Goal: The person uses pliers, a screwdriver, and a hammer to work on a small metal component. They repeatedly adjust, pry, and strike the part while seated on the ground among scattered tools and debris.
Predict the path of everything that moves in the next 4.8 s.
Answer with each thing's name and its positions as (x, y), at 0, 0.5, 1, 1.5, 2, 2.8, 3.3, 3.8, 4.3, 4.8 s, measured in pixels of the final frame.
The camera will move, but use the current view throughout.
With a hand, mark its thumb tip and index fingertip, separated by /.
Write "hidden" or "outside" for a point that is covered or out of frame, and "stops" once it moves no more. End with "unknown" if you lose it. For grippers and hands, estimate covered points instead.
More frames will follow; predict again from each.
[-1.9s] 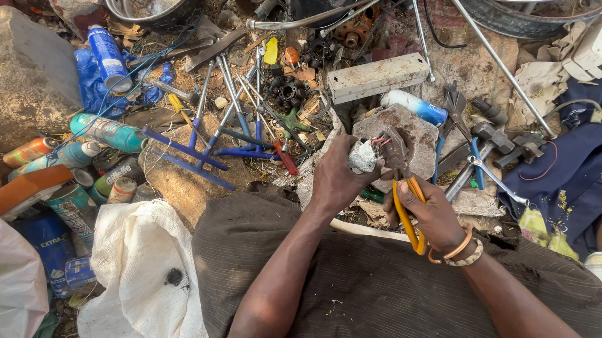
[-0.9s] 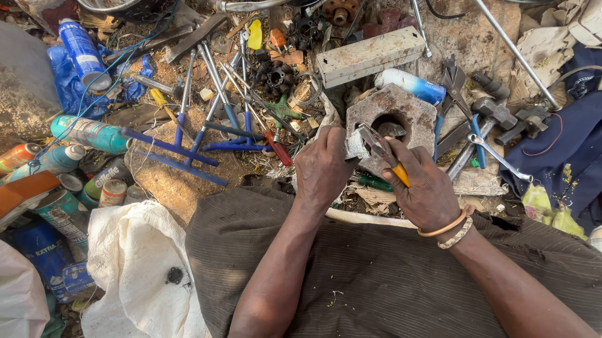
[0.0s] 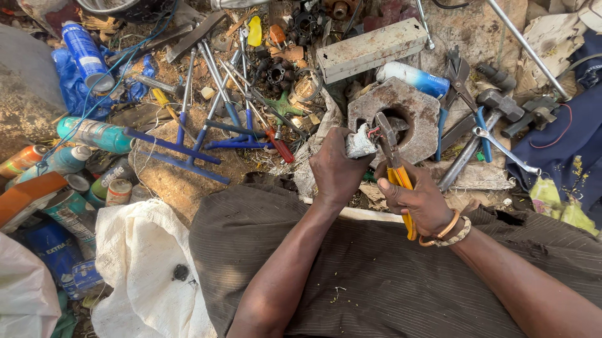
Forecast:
small silver metal component: (360, 143) (328, 122) (338, 124) (372, 132) (381, 127) (375, 148) stops
yellow-handled pliers: (397, 171) (417, 139) (365, 193) (372, 191) stops
steel chisel: (155, 84) (155, 84) (155, 84) (155, 84) (155, 84) (155, 84) (155, 84) (155, 84) (155, 84) (144, 73)
left hand: (374, 149)/(352, 135) (346, 124)/(331, 120) (331, 114)/(341, 116) (354, 126)/(357, 116) (329, 115)/(329, 105) (218, 110)/(214, 106) (250, 109)/(248, 107) (320, 140)/(318, 144) (207, 69)/(215, 67) (171, 93)/(174, 88)
right hand: (381, 182)/(377, 178) (404, 156)/(410, 140) (360, 193)/(365, 163) (390, 156)/(371, 157) (397, 145)/(387, 148) (380, 158)/(395, 148) (384, 158)/(395, 136) (401, 155)/(411, 122) (411, 144)/(421, 129) (469, 103)/(474, 102)

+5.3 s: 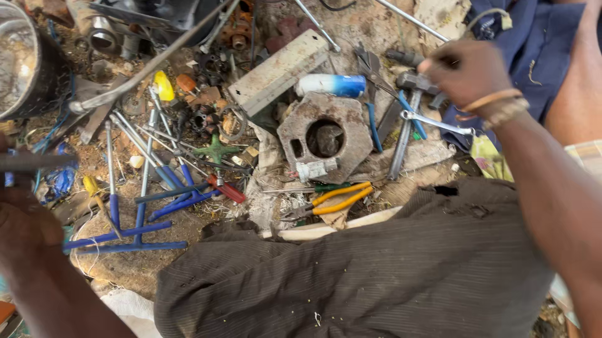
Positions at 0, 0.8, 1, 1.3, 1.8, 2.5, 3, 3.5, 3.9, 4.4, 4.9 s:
steel chisel: (33, 161) (250, 159) (263, 151) (279, 149) (293, 145) (319, 145) (323, 147) (320, 144) (311, 145) (319, 147) (332, 154)
steel-handled hammer: (408, 117) (408, 117) (409, 112) (411, 111) (456, 70) (381, 215) (357, 219) (381, 233) (331, 216) (345, 245) (320, 226)
left hand: outside/(5, 153) (246, 149)/(243, 135) (269, 150)/(263, 134) (289, 158)/(284, 140) (310, 156)/(305, 134) (332, 156)/(327, 135) (337, 156)/(329, 131) (334, 153)/(328, 126) (328, 153)/(325, 131) (337, 155)/(332, 133) (347, 159)/(342, 134)
right hand: (430, 63)/(437, 63) (398, 111)/(414, 114) (402, 100)/(419, 109) (400, 103)/(420, 115) (458, 33)/(460, 29) (400, 161)/(400, 148) (383, 173)/(386, 157) (435, 173)/(437, 161) (370, 189)/(375, 161) (407, 176)/(416, 144) (364, 180)/(381, 157)

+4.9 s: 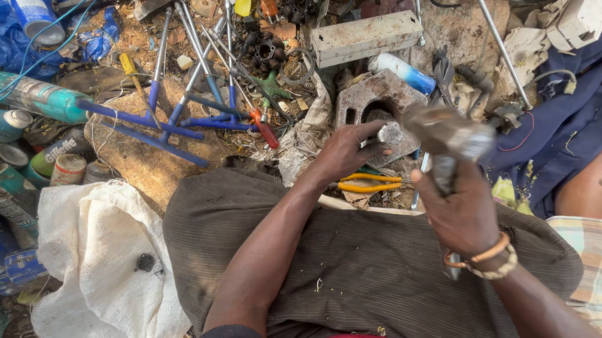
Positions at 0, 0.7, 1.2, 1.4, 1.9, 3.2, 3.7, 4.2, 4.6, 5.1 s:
small silver metal component: (373, 145) (373, 145) (373, 145) (373, 145) (340, 179) (346, 113) (351, 117) (357, 116) (353, 117) (349, 117)
steel chisel: (388, 135) (372, 135) (312, 132) (304, 138) (283, 153) (283, 153) (283, 153) (299, 138) (312, 125) (329, 109)
steel-handled hammer: (446, 169) (444, 171) (461, 147) (434, 162) (420, 160) stops
left hand: (385, 150)/(389, 126) (378, 147)/(382, 128) (301, 136)/(305, 133) (293, 141)/(295, 140) (319, 179)/(331, 159) (317, 95)/(340, 105) (339, 99)/(351, 104) (308, 105)/(297, 110) (291, 142)/(288, 141) (328, 107)/(322, 100)
right hand: (420, 168)/(444, 153) (425, 185)/(439, 174) (435, 149)/(443, 147) (414, 148)/(419, 150) (397, 152)/(403, 152) (383, 145)/(403, 120) (366, 160)/(385, 136) (347, 134)/(362, 145) (335, 138)/(371, 120) (378, 169)/(409, 165)

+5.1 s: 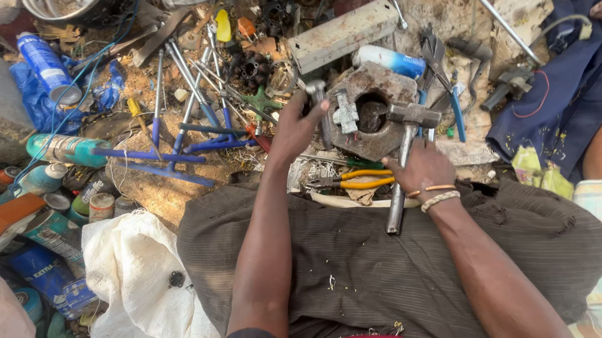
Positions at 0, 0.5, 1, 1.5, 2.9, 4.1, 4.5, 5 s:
small silver metal component: (345, 114) (343, 120) (348, 116) (348, 116) (348, 116) (348, 116) (348, 116) (337, 100)
steel chisel: (320, 111) (295, 91) (335, 84) (391, 77) (384, 98) (334, 77) (322, 109) (291, 134)
steel-handled hammer: (405, 150) (405, 150) (405, 150) (407, 141) (488, 75) (480, 87) (478, 103) (447, 132)
left hand: (322, 108)/(316, 102) (291, 81)/(293, 76) (354, 95)/(349, 78) (390, 100)/(382, 77) (375, 126)/(379, 99) (334, 109)/(328, 97) (313, 115)/(302, 115) (335, 112)/(320, 97)
right hand: (384, 160)/(418, 151) (343, 138)/(359, 117) (388, 144)/(410, 126) (384, 155)/(395, 152) (457, 136)/(469, 123) (446, 120)/(457, 112) (476, 127)/(485, 111) (462, 142)/(468, 131)

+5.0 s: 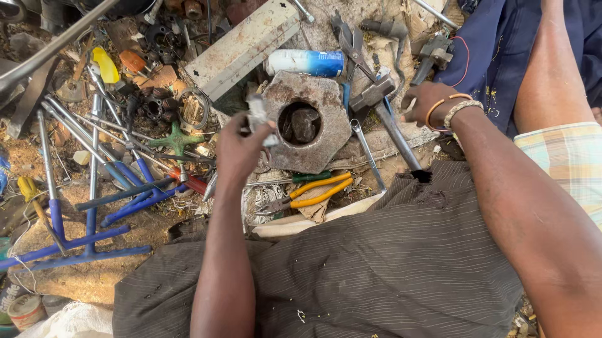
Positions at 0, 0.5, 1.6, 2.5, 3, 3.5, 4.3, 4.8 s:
small silver metal component: (261, 120) outside outside (106, 151) (174, 150) (173, 112) (151, 123) (138, 129)
steel-handled hammer: (387, 120) (387, 120) (387, 120) (377, 125) (423, 99) hidden hidden hidden
yellow-handled screwdriver: (40, 210) (40, 210) (40, 210) (40, 210) (40, 210) (40, 210) (53, 191) (164, 103)
red-handled screwdriver: (173, 171) (173, 171) (175, 184) (182, 187) stops
left hand: (268, 126)/(250, 111) outside outside (56, 161)/(93, 136) (154, 140)/(160, 124) (190, 101)/(202, 90) (223, 97)/(232, 93) (161, 106)/(180, 90)
right hand: (405, 118)/(409, 106) (377, 78)/(393, 72) (212, 208)/(192, 185) (368, 131)/(379, 122) (400, 103)/(423, 115) unknown

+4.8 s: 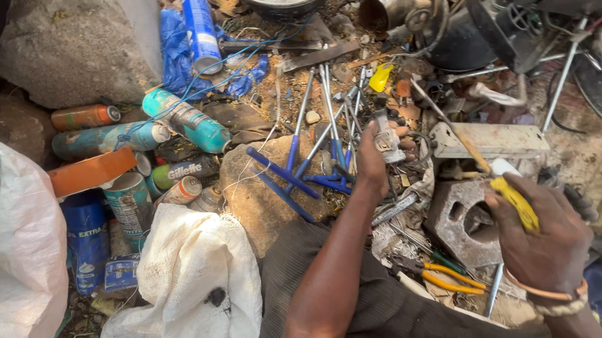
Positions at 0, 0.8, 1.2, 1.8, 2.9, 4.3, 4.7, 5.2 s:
small silver metal component: (386, 138) (412, 167) (413, 165) (413, 159) (415, 157) hidden (399, 162) (181, 289)
yellow-handled screwdriver: (473, 152) (497, 275) (491, 272) (481, 266) (481, 269) (523, 254) (550, 255) (583, 272)
left hand: (376, 125)/(397, 125) (408, 145)/(423, 156) (416, 147)/(424, 150) (416, 149)/(412, 151) (426, 153)/(410, 161) (362, 154)/(357, 156) (394, 180)/(380, 164) (194, 289)/(171, 277)
right hand: (487, 198)/(513, 175) (510, 316)/(528, 304) (505, 324)/(519, 309) (492, 304)/(497, 282) (485, 308)/(488, 278) (517, 285)/(510, 265) (537, 277)/(533, 261) (571, 281)/(566, 271)

